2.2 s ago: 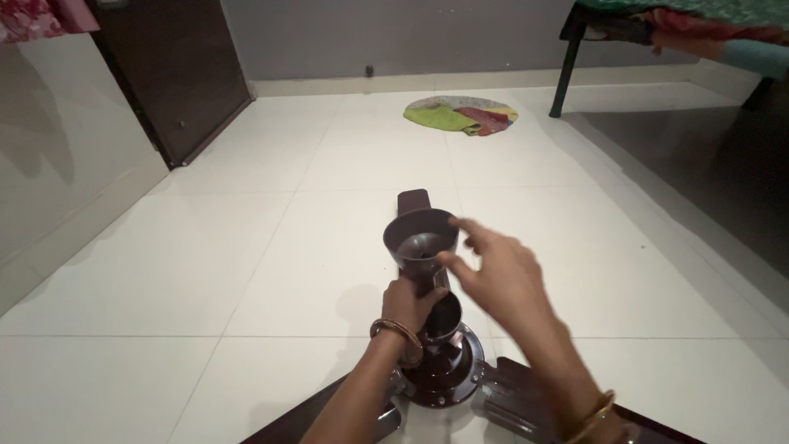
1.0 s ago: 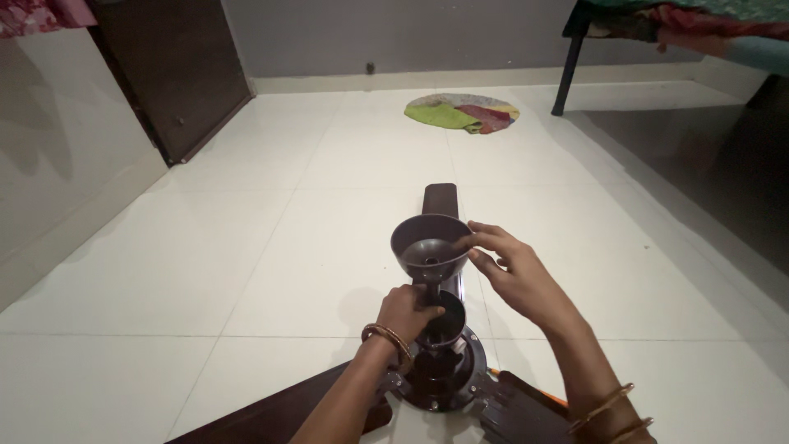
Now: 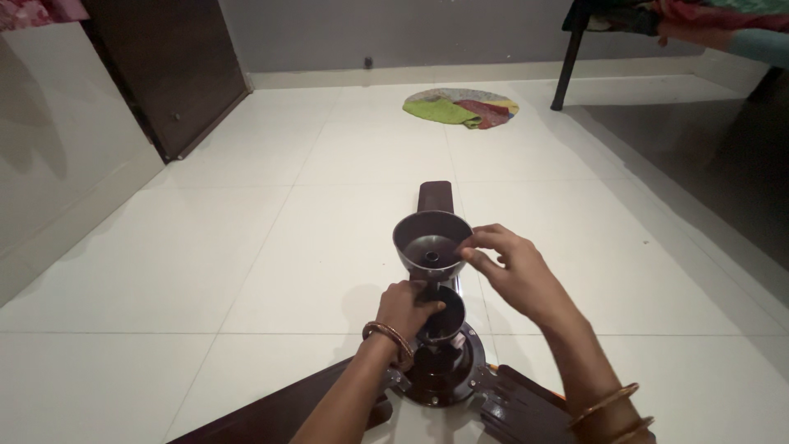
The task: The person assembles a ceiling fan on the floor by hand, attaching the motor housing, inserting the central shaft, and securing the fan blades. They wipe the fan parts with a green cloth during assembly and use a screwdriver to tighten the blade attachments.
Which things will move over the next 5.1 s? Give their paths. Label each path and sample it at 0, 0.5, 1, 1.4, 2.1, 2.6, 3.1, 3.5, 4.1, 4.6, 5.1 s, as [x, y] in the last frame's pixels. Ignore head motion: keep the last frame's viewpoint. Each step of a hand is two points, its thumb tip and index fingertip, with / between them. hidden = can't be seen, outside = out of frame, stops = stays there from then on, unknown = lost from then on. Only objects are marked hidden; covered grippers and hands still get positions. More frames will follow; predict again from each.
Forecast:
right hand: [459, 254]/[459, 251] [412, 270]/[421, 270] [459, 260]/[464, 258] [407, 272]/[419, 270] [438, 283]/[447, 273] [463, 268]/[464, 229] [449, 280]/[458, 272] [427, 286]/[442, 275] [459, 271]/[461, 269] [455, 275]/[454, 255] [457, 288]/[458, 277]

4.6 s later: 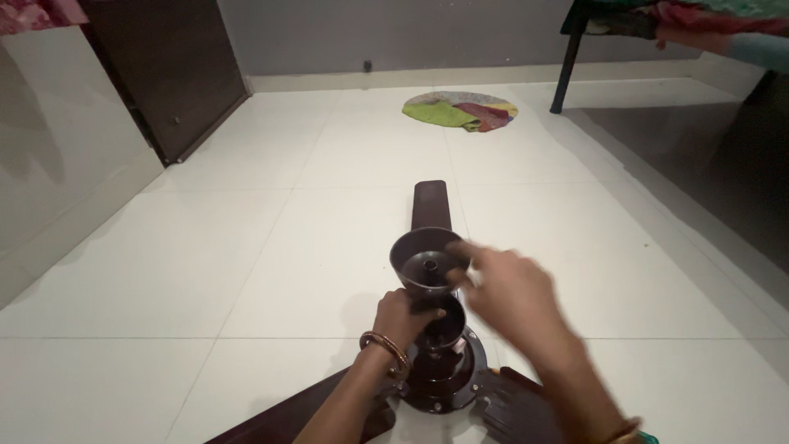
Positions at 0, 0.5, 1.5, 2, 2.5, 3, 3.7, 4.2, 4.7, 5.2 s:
dark brown three-blade ceiling fan: [440, 374] [443, 371] [443, 372] [445, 366] [453, 369] [458, 376] [455, 378] [453, 376] [463, 383] [457, 376]
dark brown canopy cup: [430, 259] [434, 257] [431, 260] [437, 255] [443, 245] [442, 253] [440, 257] [437, 258] [445, 258] [442, 262]
left hand: [440, 315]/[434, 300] [441, 312]/[436, 299] [445, 311]/[435, 297] [399, 300]/[405, 292] [434, 250]/[435, 240] [431, 261]/[434, 248] [423, 255]/[425, 246] [428, 263]/[431, 250] [431, 262]/[431, 249] [434, 266]/[437, 257]
right hand: [455, 277]/[453, 257] [456, 290]/[457, 279] [441, 303]/[449, 293] [457, 300]/[453, 252] [473, 262]/[464, 251] [475, 257]/[461, 240] [447, 267]/[443, 253] [463, 265]/[461, 253] [436, 274]/[434, 270] [476, 253]/[471, 237]

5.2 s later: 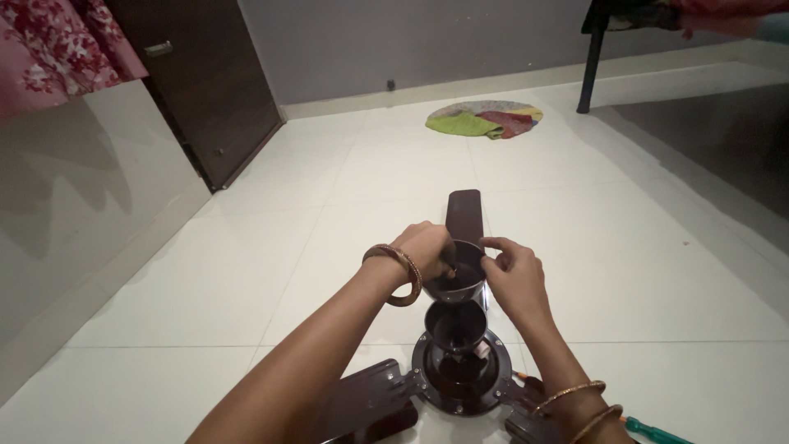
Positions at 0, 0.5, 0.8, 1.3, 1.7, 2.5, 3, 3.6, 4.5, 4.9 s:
dark brown three-blade ceiling fan: [462, 372] [466, 376] [455, 373] [460, 375] [456, 375] [453, 374] [458, 372] [456, 373] [455, 376] [445, 367]
left hand: [447, 274]/[450, 265] [448, 269]/[451, 260] [447, 274]/[450, 264] [446, 272]/[447, 261] [445, 273]/[447, 262] [441, 276]/[442, 263] [451, 277]/[448, 263] [446, 278]/[446, 263] [447, 279]/[449, 267] [441, 269]/[433, 263]
right hand: [487, 261]/[482, 246] [441, 290]/[439, 290] [491, 244]/[494, 253] [480, 270]/[483, 277] [487, 247]/[491, 271] [460, 284]/[467, 305] [482, 258]/[492, 273] [486, 272]/[491, 278] [494, 281]/[495, 273] [455, 271]/[460, 263]

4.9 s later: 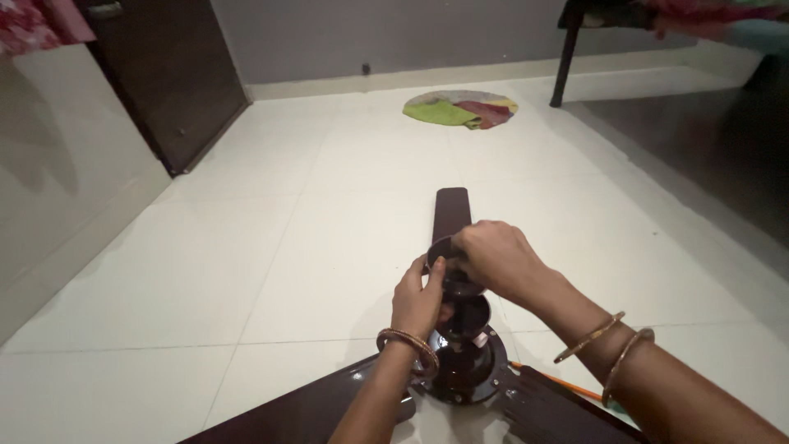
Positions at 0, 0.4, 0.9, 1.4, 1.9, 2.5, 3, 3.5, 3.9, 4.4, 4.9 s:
dark brown canopy cup: [457, 265] [454, 270] [448, 276] [448, 276] [446, 279] [449, 277] [449, 274] [449, 276] stops
left hand: [443, 262]/[432, 255] [435, 271]/[442, 266] [456, 250]/[456, 251] [435, 277]/[440, 266] [448, 255]/[451, 253] [433, 267]/[439, 263] [444, 242]/[440, 235] [430, 262]/[440, 257] [455, 249]/[455, 245] [426, 274]/[436, 266] [443, 251]/[439, 250]
right hand: [460, 263]/[465, 255] [460, 262]/[464, 255] [454, 270]/[453, 256] [453, 266]/[455, 260] [452, 271]/[448, 255] [455, 267]/[458, 259] [454, 267]/[456, 259] stops

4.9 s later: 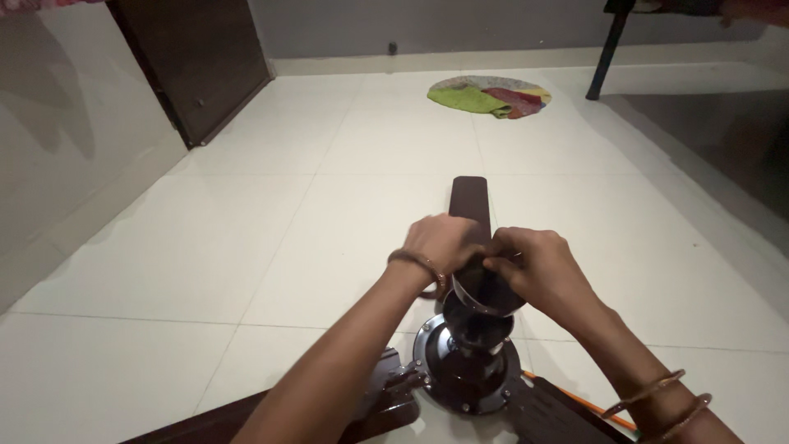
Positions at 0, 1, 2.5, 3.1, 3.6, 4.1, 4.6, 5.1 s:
dark brown three-blade ceiling fan: [466, 366] [466, 366] [470, 355] [467, 362] [443, 351] [443, 349] [426, 348] [464, 355]
dark brown canopy cup: [488, 280] [485, 284] [462, 265] stops
left hand: [477, 245]/[472, 243] [475, 258]/[477, 251] [450, 379]/[419, 331] [431, 329]/[413, 334] [411, 323]/[399, 325] [406, 329]/[398, 323] outside/[645, 426] outside
right hand: [487, 264]/[488, 255] [486, 265]/[486, 257] [526, 408]/[561, 369] [520, 358]/[522, 346] [494, 350]/[499, 339] [538, 359]/[538, 339] outside outside

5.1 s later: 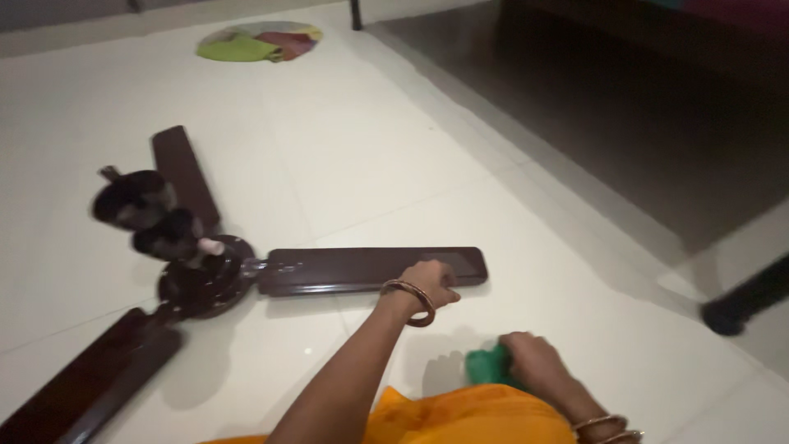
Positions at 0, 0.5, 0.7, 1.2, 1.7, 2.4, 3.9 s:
dark brown three-blade ceiling fan: [207, 277] [200, 270] [200, 270] [200, 270] [195, 274] [201, 278] [191, 276]
green cloth: [491, 366] [349, 258] [251, 268] [222, 305] [240, 254] [247, 251] [223, 293]
left hand: [455, 299]/[453, 283] [344, 253]/[348, 244] [262, 263]/[272, 255] [225, 300]/[228, 297] [211, 298]/[163, 261] [219, 301]/[182, 256] [198, 289]/[176, 257]
right hand: [515, 365]/[501, 341] [341, 248]/[349, 223] [253, 301]/[248, 258] [211, 310]/[222, 286] [255, 280]/[243, 259] [276, 270]/[248, 252] [244, 287]/[230, 278]

